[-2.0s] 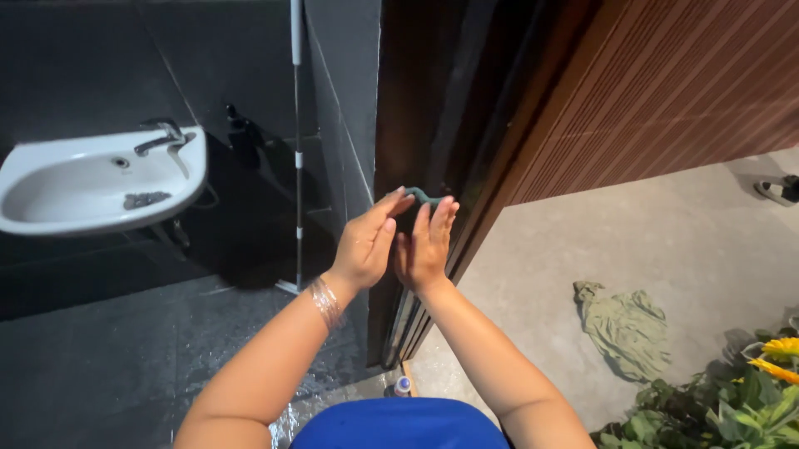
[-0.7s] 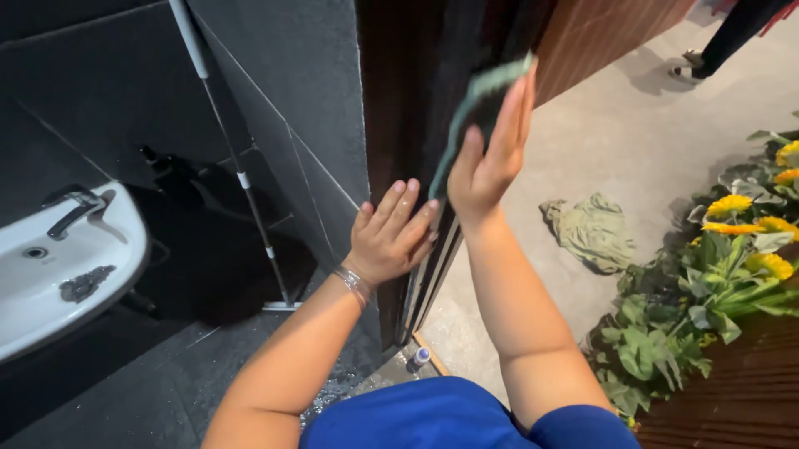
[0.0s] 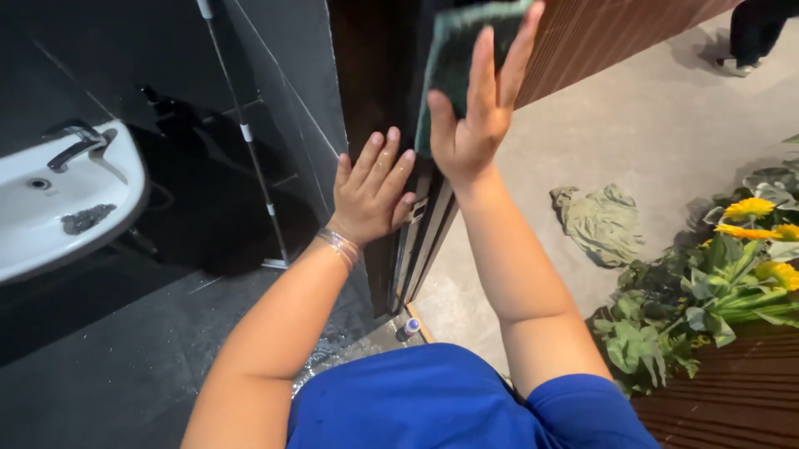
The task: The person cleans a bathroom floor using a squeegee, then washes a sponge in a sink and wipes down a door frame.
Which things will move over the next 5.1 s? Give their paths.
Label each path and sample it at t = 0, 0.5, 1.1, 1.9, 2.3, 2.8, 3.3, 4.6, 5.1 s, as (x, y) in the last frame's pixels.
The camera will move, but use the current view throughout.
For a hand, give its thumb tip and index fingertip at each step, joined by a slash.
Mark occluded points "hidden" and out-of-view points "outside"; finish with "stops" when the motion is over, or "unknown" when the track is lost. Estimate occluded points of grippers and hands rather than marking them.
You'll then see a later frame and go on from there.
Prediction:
green scouring pad: (462, 65) (440, 168) (435, 187) (456, 112) outside (471, 65) (459, 95) (447, 45) (442, 60)
left hand: (411, 190)/(411, 148) (411, 180)/(406, 144) (410, 172)/(406, 135) (405, 171)/(400, 136) (406, 170)/(402, 135) (406, 174)/(399, 134) (408, 173)/(400, 132) (407, 202)/(379, 145) (401, 208)/(372, 150)
right hand: (436, 97)/(487, 49) (414, 189)/(454, 159) (413, 201)/(442, 179) (425, 132)/(481, 87) outside (438, 79)/(505, 20) (429, 119)/(478, 79) (392, 84)/(432, 38) (399, 103)/(419, 61)

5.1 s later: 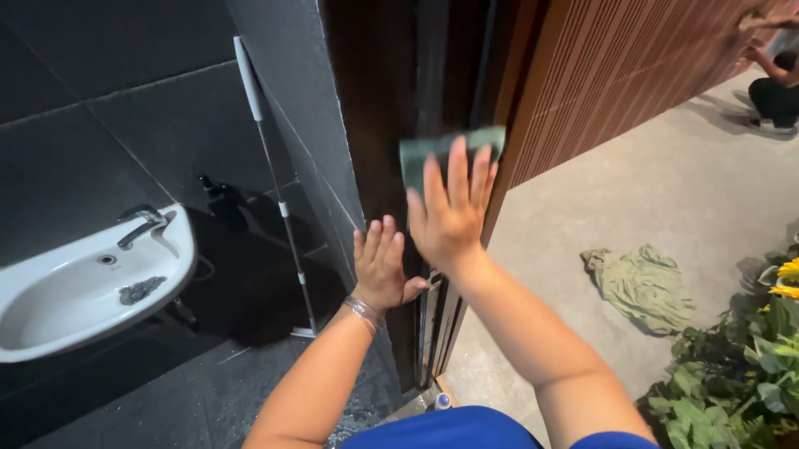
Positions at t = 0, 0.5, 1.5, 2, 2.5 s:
green scouring pad: (447, 162) (406, 218) (401, 270) (380, 300) (383, 344)
left hand: (424, 280)/(397, 231) (396, 288)/(363, 226) (388, 314)/(380, 263) (400, 407)/(397, 383) outside
right hand: (416, 194)/(428, 164) (381, 232)/(381, 208) (371, 310)/(381, 281) (362, 322)/(371, 306) (355, 370)/(371, 353)

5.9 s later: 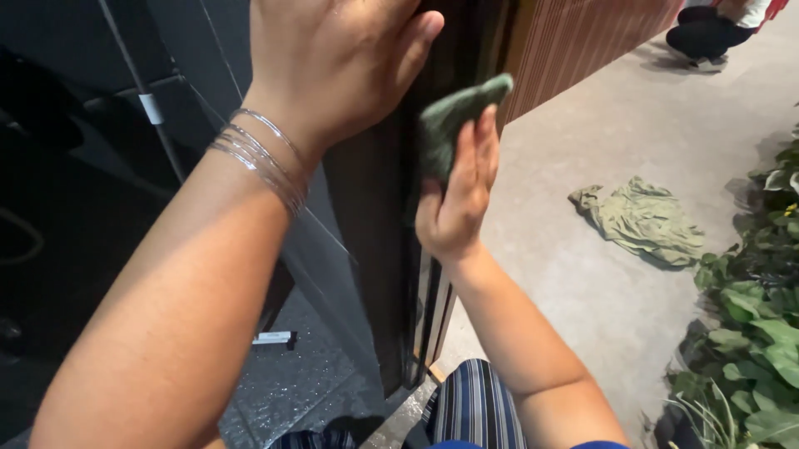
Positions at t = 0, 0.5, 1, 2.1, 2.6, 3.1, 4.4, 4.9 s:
green scouring pad: (454, 125) hidden hidden (480, 102) outside (482, 131) (494, 340) (494, 340)
right hand: (434, 158)/(471, 109) (475, 0)/outside outside (460, 152)/(487, 99) (449, 37)/outside (444, 181)/(473, 131) (515, 210)/(540, 170) (473, 282)/(486, 271)

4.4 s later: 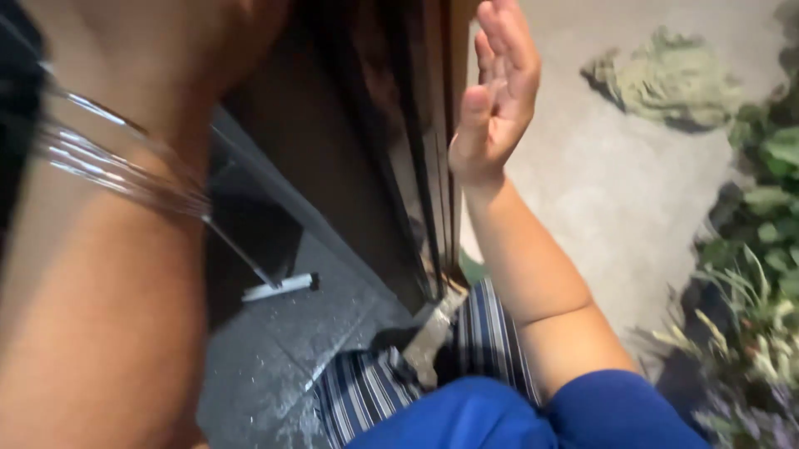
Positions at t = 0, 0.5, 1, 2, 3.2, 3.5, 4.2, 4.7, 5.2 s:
green scouring pad: (472, 268) (472, 268) (507, 243) (385, 3) (233, 293) (330, 123) (235, 234) (239, 204) (208, 164)
right hand: (467, 93)/(497, 20) (485, 183)/(498, 168) (467, 280)/(480, 268) outside (403, 162)/(396, 139) (391, 78)/(382, 37) (318, 206)/(311, 165) (269, 212)/(277, 151) (151, 126)/(147, 82)

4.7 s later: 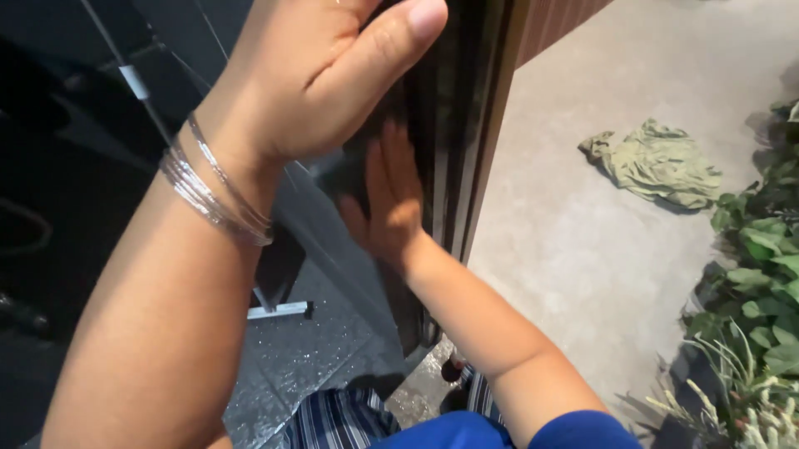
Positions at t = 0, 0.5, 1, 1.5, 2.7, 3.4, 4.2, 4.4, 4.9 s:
green scouring pad: (352, 168) (331, 135) (305, 94) (288, 32) (362, 149) (356, 158) (336, 180) (336, 120) (368, 169)
left hand: (411, 21)/(400, 40) (399, 25)/(394, 37) (371, 195)/(346, 116) (349, 115)/(337, 31) (397, 204)/(390, 130) (398, 218)/(386, 149) (376, 228)/(361, 168) (390, 183)/(362, 103) (413, 219)/(395, 152)
right hand: (342, 191)/(373, 134) (298, 88)/(312, 50) (339, 125)/(345, 83) (439, 22)/outside (452, 12)/outside (433, 36)/outside (389, 15)/outside (408, 24)/outside (421, 42)/(413, 8)

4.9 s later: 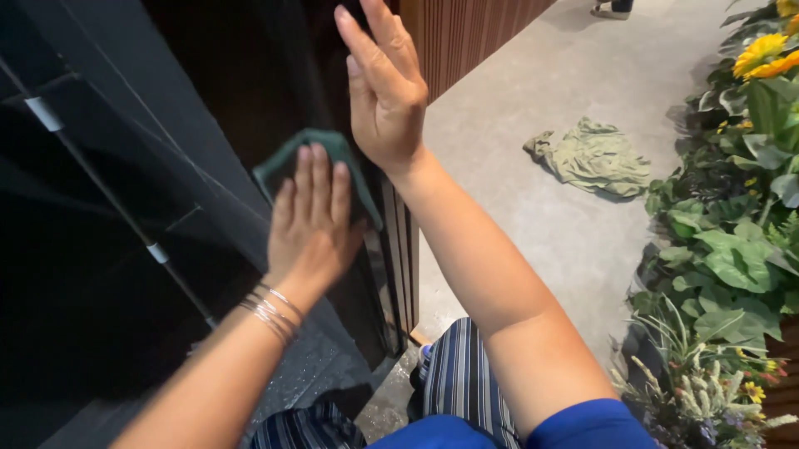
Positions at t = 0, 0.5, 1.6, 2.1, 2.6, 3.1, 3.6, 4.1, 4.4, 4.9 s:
green scouring pad: (316, 175) (259, 52) (358, 104) (349, 25) (360, 48) (391, 151) outside (390, 31) outside outside
left hand: (364, 222)/(340, 157) (337, 115)/(321, 36) (316, 75)/(324, 19) (309, 59)/outside (343, 109)/outside (340, 76)/outside (310, 39)/outside (321, 47)/outside (319, 51)/outside (318, 54)/outside
right hand: (355, 51)/(342, 19) (350, 76)/(340, 27) (329, 171)/(363, 111) (318, 107)/(346, 54) (329, 111)/(342, 55) (355, 188)/(379, 151) (343, 10)/outside (348, 95)/(383, 28) (337, 81)/(379, 17) outside

